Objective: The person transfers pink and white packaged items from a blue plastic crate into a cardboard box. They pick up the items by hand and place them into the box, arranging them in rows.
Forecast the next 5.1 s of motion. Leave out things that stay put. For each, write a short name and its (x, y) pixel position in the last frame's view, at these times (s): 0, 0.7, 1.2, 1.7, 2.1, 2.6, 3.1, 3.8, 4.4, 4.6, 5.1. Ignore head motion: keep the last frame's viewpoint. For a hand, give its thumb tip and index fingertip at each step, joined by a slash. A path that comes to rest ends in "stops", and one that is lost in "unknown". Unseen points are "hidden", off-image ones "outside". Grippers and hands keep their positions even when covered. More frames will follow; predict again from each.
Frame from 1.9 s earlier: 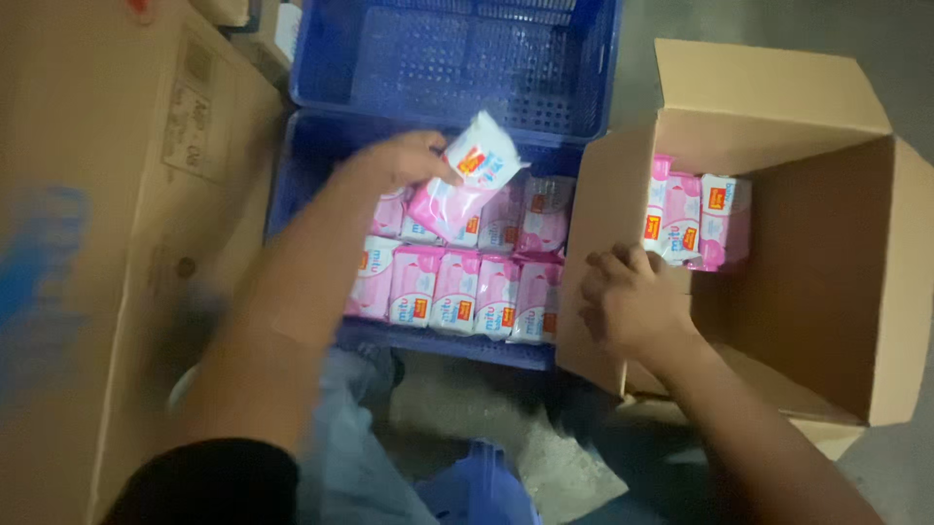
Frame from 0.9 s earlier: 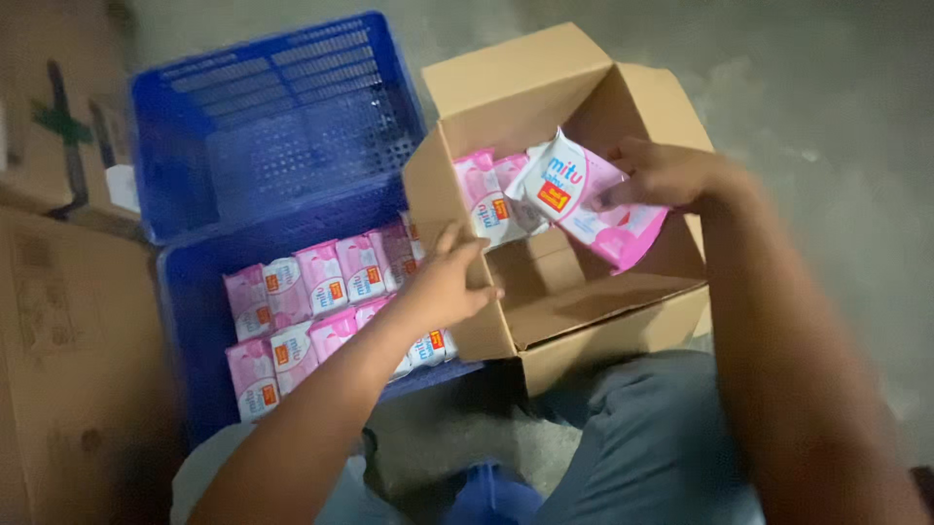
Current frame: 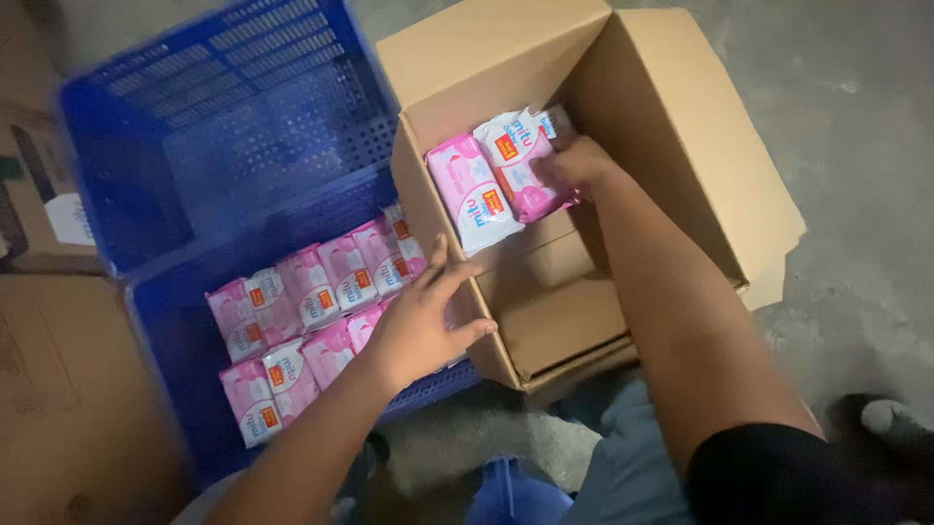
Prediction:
pink and white wipes pack: (407, 233) (407, 233) (407, 233) (407, 233) (418, 239) (417, 237) (317, 292) (450, 281) (606, 158) (577, 141) (573, 139)
left hand: (493, 327)/(480, 271) (487, 328)/(478, 269) (451, 380)/(442, 346) (371, 305)/(373, 294) (421, 243)/(407, 241) (422, 239)/(417, 242) (296, 302)/(310, 294) (464, 309)/(447, 285) (501, 352)/(499, 306) stops
right hand: (533, 161)/(538, 158) (513, 169)/(531, 143) (452, 352)/(432, 320) (486, 344)/(479, 323) (460, 356)/(453, 330) (450, 356)/(446, 332) (464, 349)/(460, 334) (449, 388)/(466, 284) (596, 195)/(647, 168) (589, 147)/(610, 119) (560, 166)/(588, 142)

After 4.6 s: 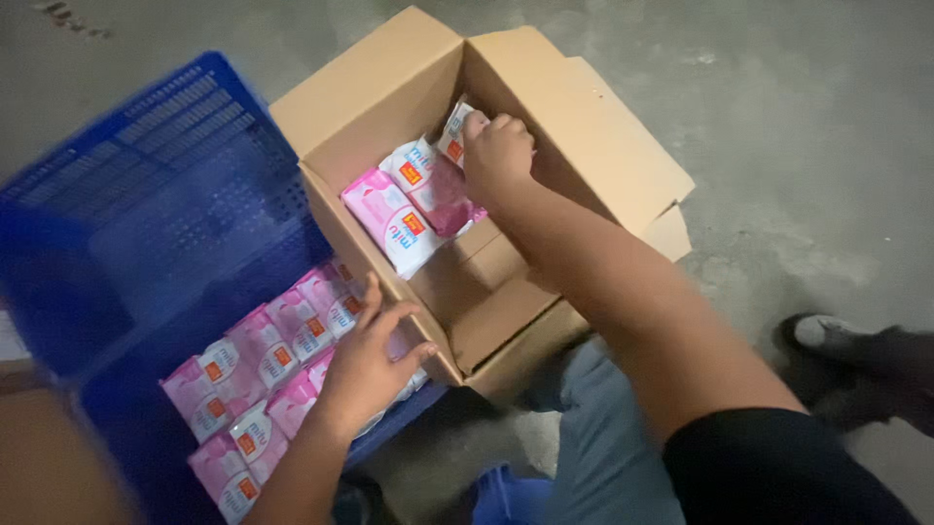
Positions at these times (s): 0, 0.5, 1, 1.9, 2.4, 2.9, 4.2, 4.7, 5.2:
pink and white wipes pack: (226, 478) (226, 478) (226, 478) (226, 478) (226, 478) (230, 483) (429, 211) (384, 206) (373, 209)
left hand: (433, 350)/(419, 311) (434, 352)/(423, 312) (425, 354)/(420, 311) (203, 442)/(206, 419) (222, 449)/(219, 434) (212, 505)/(215, 469) (400, 312)/(348, 285) (427, 332)/(368, 268) (430, 331)/(368, 267)
right hand: (478, 153)/(487, 125) (465, 175)/(483, 149) (451, 169)/(468, 160) (432, 354)/(404, 327) (438, 355)/(410, 328) (431, 348)/(401, 331) (437, 230)/(442, 189) (379, 206)/(392, 187) (370, 206)/(374, 161)

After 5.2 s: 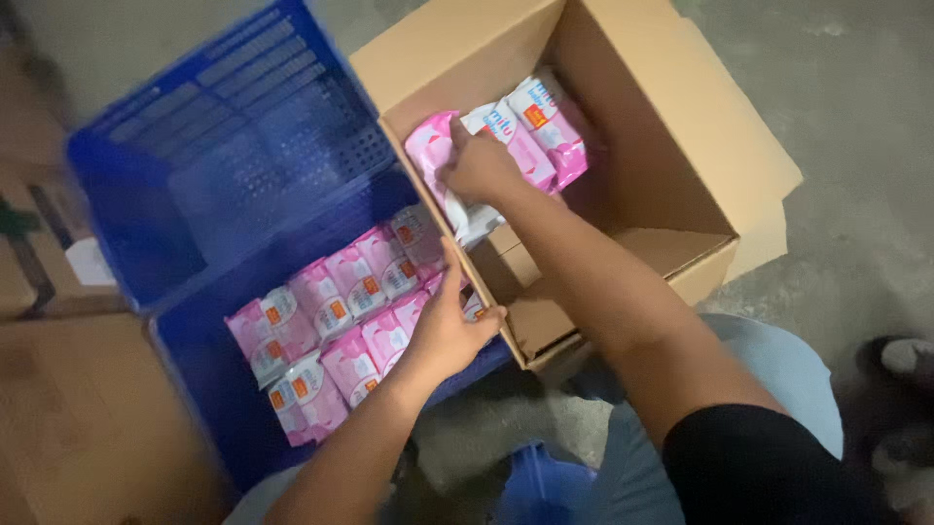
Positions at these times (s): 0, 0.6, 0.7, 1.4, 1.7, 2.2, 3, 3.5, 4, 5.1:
pink and white wipes pack: (318, 395) (318, 395) (318, 395) (318, 395) (307, 392) (256, 401) (412, 289) (534, 130) (491, 140) (507, 139)
left hand: (502, 310)/(443, 236) (500, 316)/(454, 254) (491, 323)/(473, 307) (269, 412)/(270, 400) (312, 391)/(297, 395) (273, 407)/(263, 397) (430, 289)/(420, 273) (489, 316)/(446, 240) (490, 317)/(440, 242) (319, 378)/(316, 370)
right hand: (444, 172)/(453, 125) (439, 258)/(424, 221) (470, 319)/(446, 298) (453, 352)/(439, 311) (458, 346)/(433, 310) (454, 345)/(433, 310) (413, 409)/(451, 255) (539, 168)/(566, 105) (494, 186)/(503, 122) (432, 381)/(429, 342)

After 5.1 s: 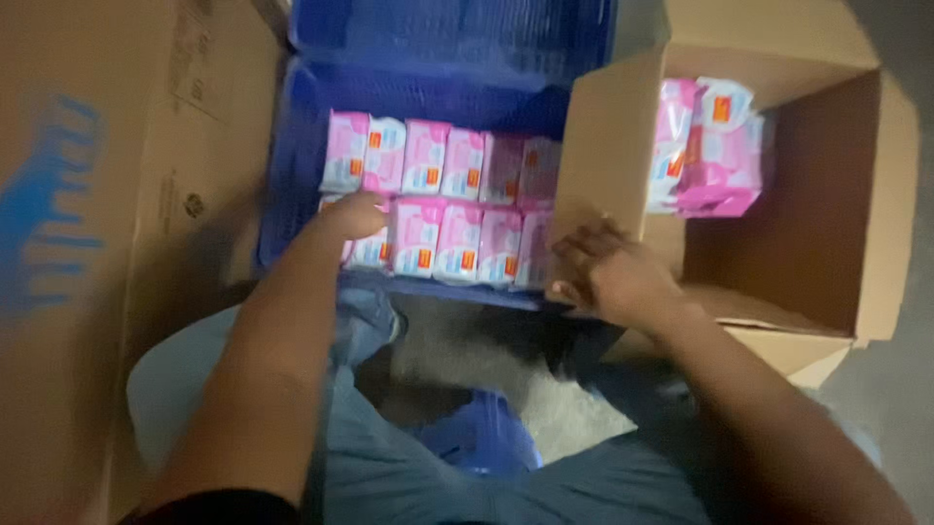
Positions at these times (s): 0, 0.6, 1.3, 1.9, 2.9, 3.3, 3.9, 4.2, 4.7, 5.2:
pink and white wipes pack: (416, 238) (415, 239) (410, 186) (681, 218) (777, 155) stops
left hand: (398, 221)/(393, 214) (422, 232)/(400, 232) (419, 181)/(412, 152) (684, 215)/(668, 201) (648, 291)/(656, 212) (645, 290)/(656, 210) (655, 288)/(673, 223) (597, 320)/(593, 283) (417, 218)/(409, 208) (463, 242)/(446, 230)
right hand: (555, 282)/(562, 252) (540, 285)/(544, 260) (538, 282)/(547, 253) (659, 307)/(736, 223) (743, 161)/(773, 133) (662, 123)/(684, 90) (701, 193)/(720, 165) (625, 270)/(622, 209) (572, 277)/(578, 237) (559, 275)/(564, 247)

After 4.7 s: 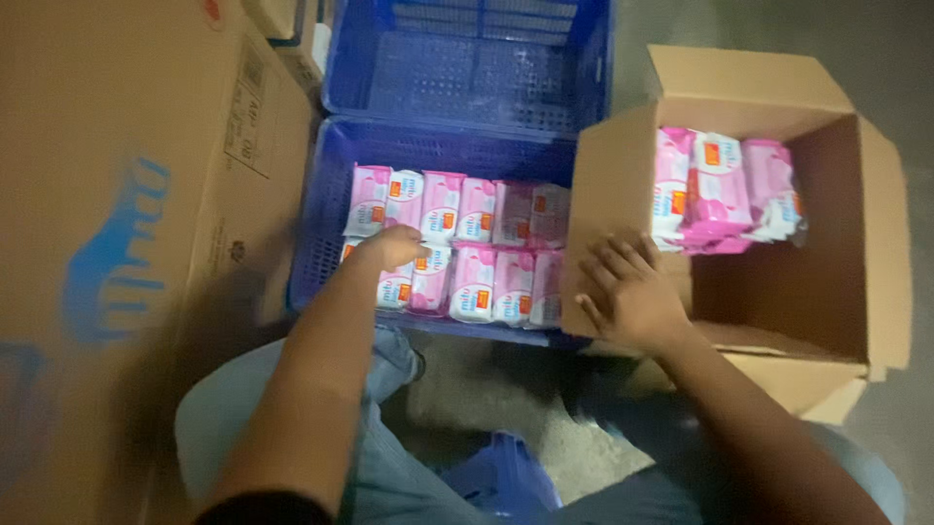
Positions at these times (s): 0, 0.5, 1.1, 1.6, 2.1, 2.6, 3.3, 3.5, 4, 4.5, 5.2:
pink and white wipes pack: (473, 283) (467, 282) (456, 261) (623, 236) (757, 229) (668, 161) (680, 168) stops
pink and white wipes pack: (512, 287) (512, 287) (512, 287) (512, 287) (512, 287) (512, 287) (512, 287) (512, 287) (512, 287) (506, 285) (461, 222)
left hand: (431, 252)/(422, 243) (473, 275)/(457, 265) (467, 253)/(452, 230) (642, 208)/(586, 181) (672, 265)/(646, 191) (652, 278)/(641, 216) (648, 291)/(639, 230) (590, 294)/(577, 268) (455, 273)/(454, 270) (511, 265)/(492, 257) (462, 201)/(462, 164)
right hand: (581, 303)/(585, 265) (568, 300)/(572, 274) (569, 308)/(573, 272) (616, 331)/(667, 248) (773, 256)/(792, 220) (639, 189)/(677, 143) (678, 199)/(715, 164) (644, 244)/(670, 202) (559, 325)/(565, 292) (554, 321)/(555, 283) (561, 322)/(561, 281)

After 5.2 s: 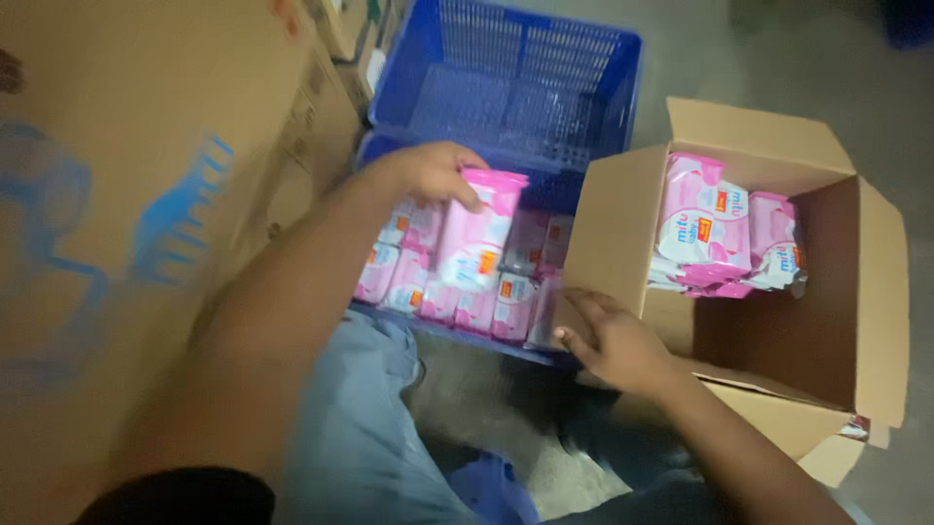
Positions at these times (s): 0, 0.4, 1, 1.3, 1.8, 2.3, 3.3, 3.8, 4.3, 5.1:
pink and white wipes pack: (479, 229) (637, 292) (761, 225) (738, 214) (740, 213) (749, 220) stops
pink and white wipes pack: (546, 312) (546, 312) (546, 312) (546, 312) (546, 312) (546, 312) (553, 325) (443, 202) (611, 251) (840, 243)
left hand: (482, 212)/(486, 184) (634, 263)/(625, 248) (652, 308)/(634, 254) (652, 308)/(636, 271) (645, 323)/(634, 266) (535, 272)/(531, 272) (563, 310)/(545, 305) (448, 201)/(453, 197) (621, 235)/(607, 213) (664, 313)/(669, 253)
right hand: (560, 329)/(565, 294) (595, 361)/(676, 266) (768, 229)/(806, 202) (725, 225)/(746, 189) (725, 223)/(762, 199) (594, 346)/(607, 332) (600, 340)/(600, 341) (591, 340)/(604, 338) (692, 269)/(684, 252) (813, 266)/(861, 234)

